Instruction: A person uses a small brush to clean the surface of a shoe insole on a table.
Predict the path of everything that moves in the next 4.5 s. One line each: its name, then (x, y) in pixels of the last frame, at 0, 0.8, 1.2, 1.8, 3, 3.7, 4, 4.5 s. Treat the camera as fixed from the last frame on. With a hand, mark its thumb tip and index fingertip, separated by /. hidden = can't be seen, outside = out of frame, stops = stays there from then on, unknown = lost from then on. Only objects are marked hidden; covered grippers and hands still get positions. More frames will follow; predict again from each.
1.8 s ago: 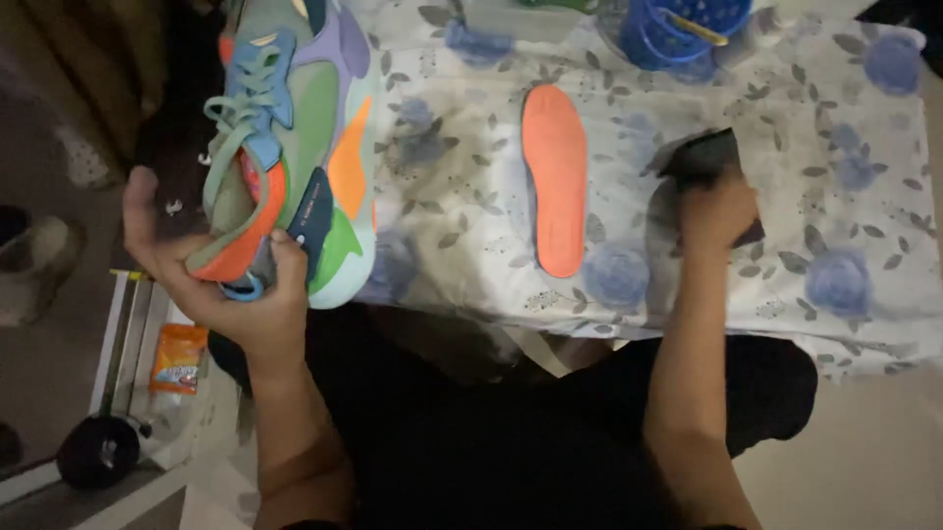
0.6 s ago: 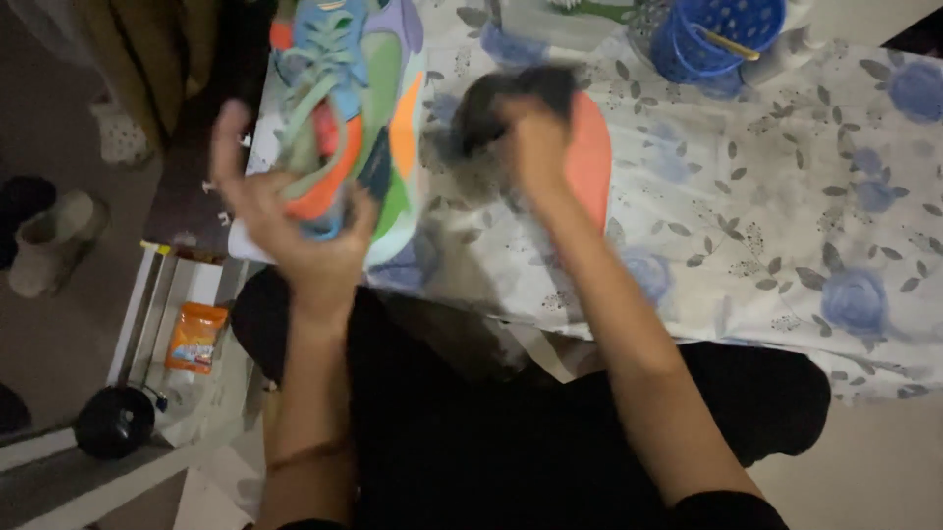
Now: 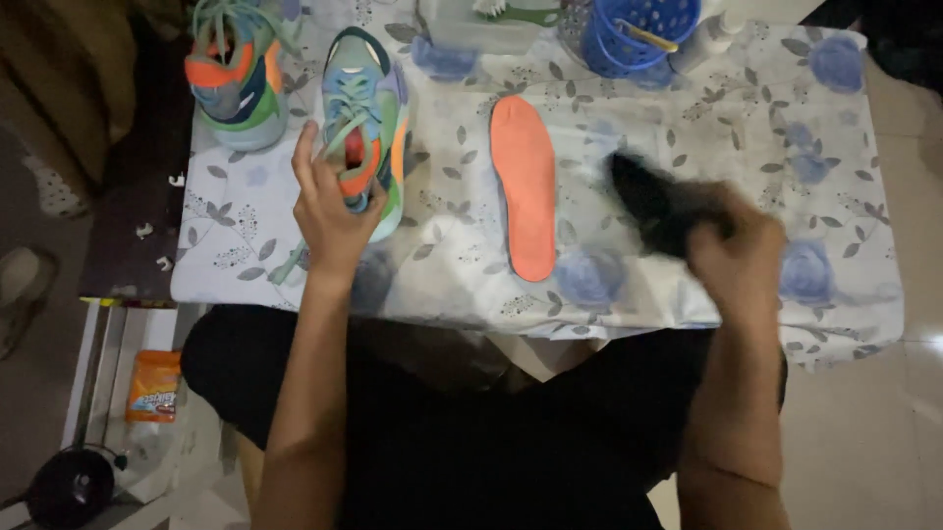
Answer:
orange insole: (525, 187) (525, 176) (520, 178) (516, 181) (509, 219) stops
small green brush: (516, 13) (514, 3) outside outside (533, 186) (522, 199) (517, 212) (536, 170)
left hand: (370, 178)/(345, 176) (538, 266)/(557, 250) (521, 265)/(514, 240) (517, 249)/(504, 269) (511, 298)/(517, 251) (514, 295)/(522, 244) (514, 293)/(514, 255) (514, 296)/(520, 255)
right hand: (687, 224)/(675, 197) outside (552, 13)/outside (565, 49)/(554, 5) (539, 203)/(552, 204) (527, 214)/(531, 210) (520, 228)/(521, 224) (543, 194)/(542, 181)

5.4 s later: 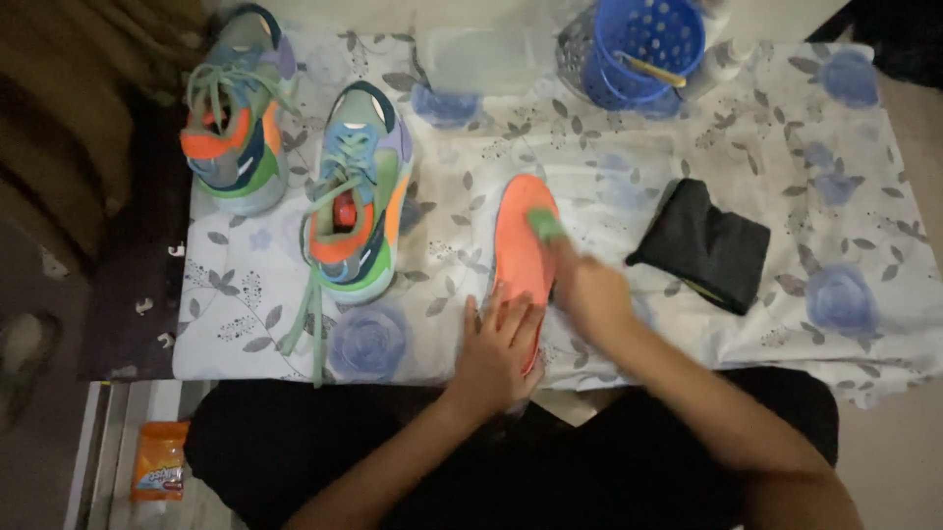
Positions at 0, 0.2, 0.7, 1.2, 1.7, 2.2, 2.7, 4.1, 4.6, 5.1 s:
orange insole: (525, 271) (523, 270) (522, 272) (522, 270) (523, 275) (517, 274) (516, 276) (522, 274) (525, 275) (506, 278)
small green brush: (554, 240) (557, 223) (559, 221) (568, 259) (553, 228) (539, 204) (536, 221) (531, 182) (504, 47) (524, 51)
left hand: (538, 356)/(542, 307) (536, 358)/(544, 306) (534, 356)/(538, 307) (535, 355)/(539, 306) (532, 359)/(538, 310) (531, 355)/(535, 310) (535, 351)/(525, 314) (540, 371)/(541, 311) (539, 360)/(543, 316) (560, 411)/(527, 325)
right hand: (564, 271)/(557, 247) (562, 248)/(558, 230) (567, 247)/(566, 239) (580, 294)/(569, 264) (556, 255)/(549, 228) (540, 230)/(537, 201) (541, 242)/(537, 224) (532, 200)/(530, 189) (538, 62)/(504, 51) (563, 83)/(545, 77)

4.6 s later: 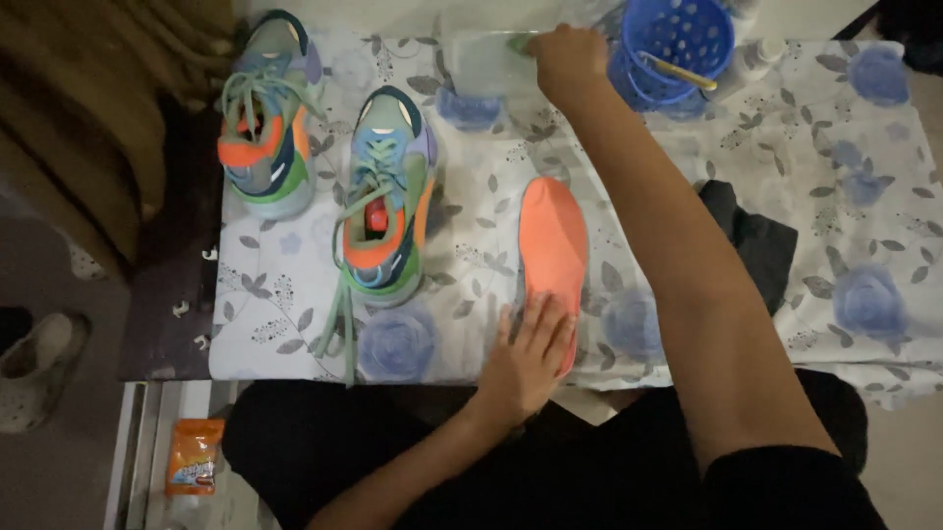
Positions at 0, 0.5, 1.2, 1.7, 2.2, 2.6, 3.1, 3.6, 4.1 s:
orange insole: (554, 274) (535, 277) stops
small green brush: (530, 47) (551, 51) (543, 196) (553, 211) (558, 247) (546, 214) (560, 244) (567, 266) (566, 270)
left hand: (568, 358)/(572, 315) (590, 408)/(556, 323) (565, 371)/(563, 300) (564, 366)/(561, 303) (563, 368)/(553, 317) (564, 366)/(556, 318) (564, 367)/(556, 318) (556, 370)/(551, 313) (556, 373)/(552, 318)
right hand: (564, 62)/(530, 51) (590, 83)/(572, 77) (559, 230)/(551, 204) (562, 256)/(555, 218) (561, 298)/(556, 251) (550, 254)/(544, 215) (562, 288)/(561, 248) (576, 319)/(570, 266) (574, 321)/(567, 272)

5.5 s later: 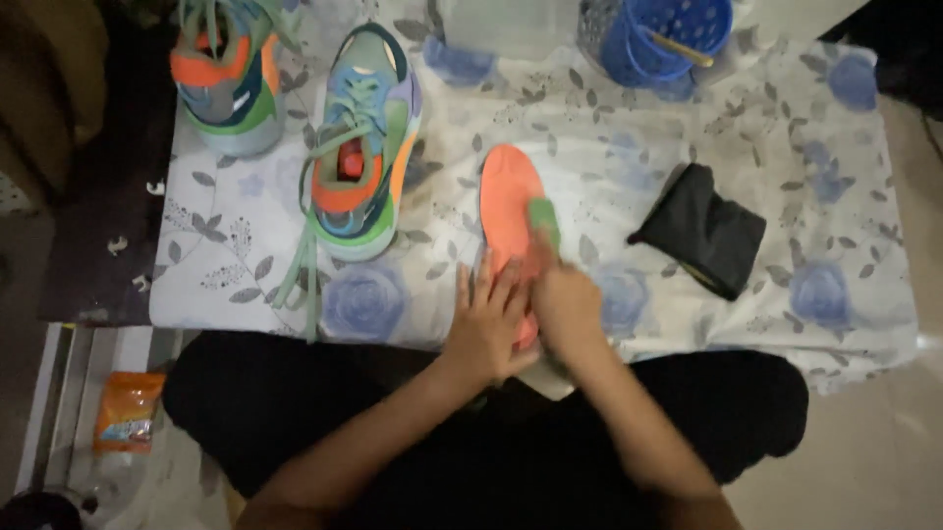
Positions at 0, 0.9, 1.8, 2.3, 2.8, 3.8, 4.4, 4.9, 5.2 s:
small green brush: (547, 233) (530, 240) (502, 229) (499, 227) (492, 232) (543, 250) (536, 199) (545, 213) (543, 236)
left hand: (537, 344)/(533, 280) (535, 345)/(517, 280) (536, 342)/(513, 273) (536, 341)/(513, 273) stops
right hand: (531, 281)/(542, 266) (534, 280)/(524, 237) (504, 269)/(502, 250) (500, 267)/(495, 239) (495, 266)/(485, 237) (542, 294)/(540, 270) (532, 223)/(533, 204) (539, 231)/(541, 217) (528, 271)/(533, 235)

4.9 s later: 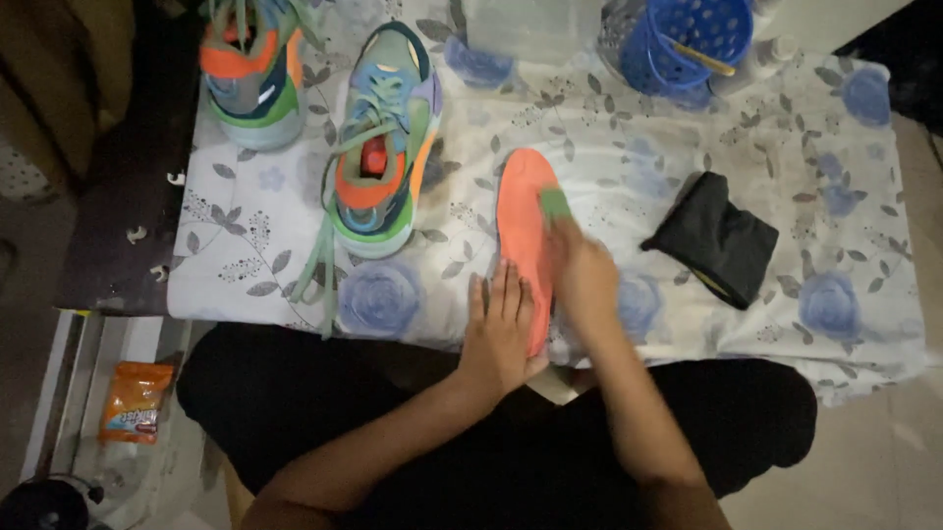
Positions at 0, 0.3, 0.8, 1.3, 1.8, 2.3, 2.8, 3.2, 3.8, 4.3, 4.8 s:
small green brush: (560, 219) (558, 243) (572, 249) (562, 245) (558, 236) (560, 229) (548, 199) (534, 189) (537, 176) stops
left hand: (540, 352)/(526, 284) (543, 349)/(528, 285) (540, 350)/(526, 286) (539, 353)/(525, 287) (540, 349)/(525, 284) (539, 352)/(526, 287) (537, 350)/(530, 300) (515, 376)/(524, 297) (553, 368)/(528, 297) (542, 356)/(541, 288) (541, 351)/(541, 287)
right hand: (553, 237)/(555, 224) (543, 277)/(549, 241) (577, 280)/(573, 257) (553, 274)/(553, 255) (557, 270)/(555, 241) (557, 258)/(559, 230) (549, 218)/(548, 201) (541, 206)/(541, 193) (530, 189)/(534, 177) stops

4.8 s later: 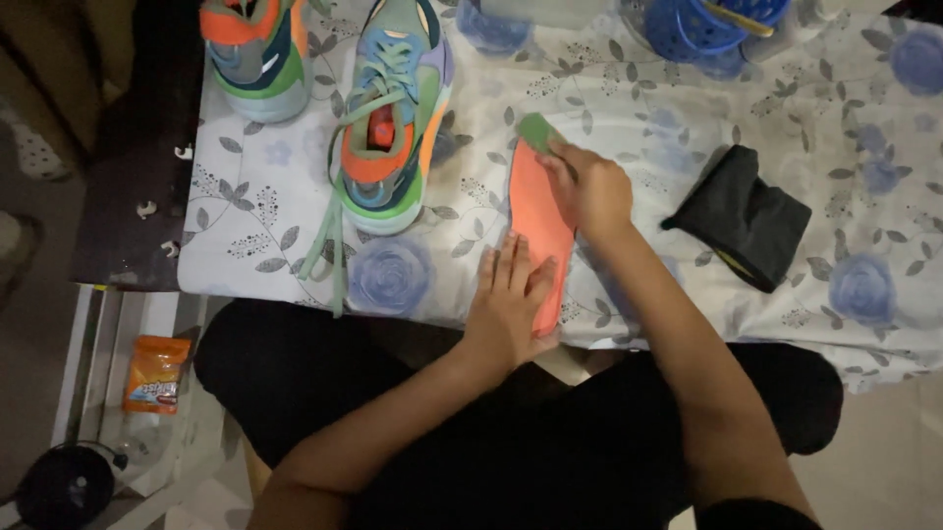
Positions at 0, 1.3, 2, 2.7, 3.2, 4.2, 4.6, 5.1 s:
small green brush: (550, 146) (559, 145) (551, 216) outside outside (580, 171) (580, 181) (579, 163)
right hand: (543, 163)/(550, 149) (551, 157)/(566, 148) (553, 230)/(557, 218) outside (641, 8)/outside (587, 190)/(588, 180) (585, 195)/(590, 188) (583, 177)/(585, 168)

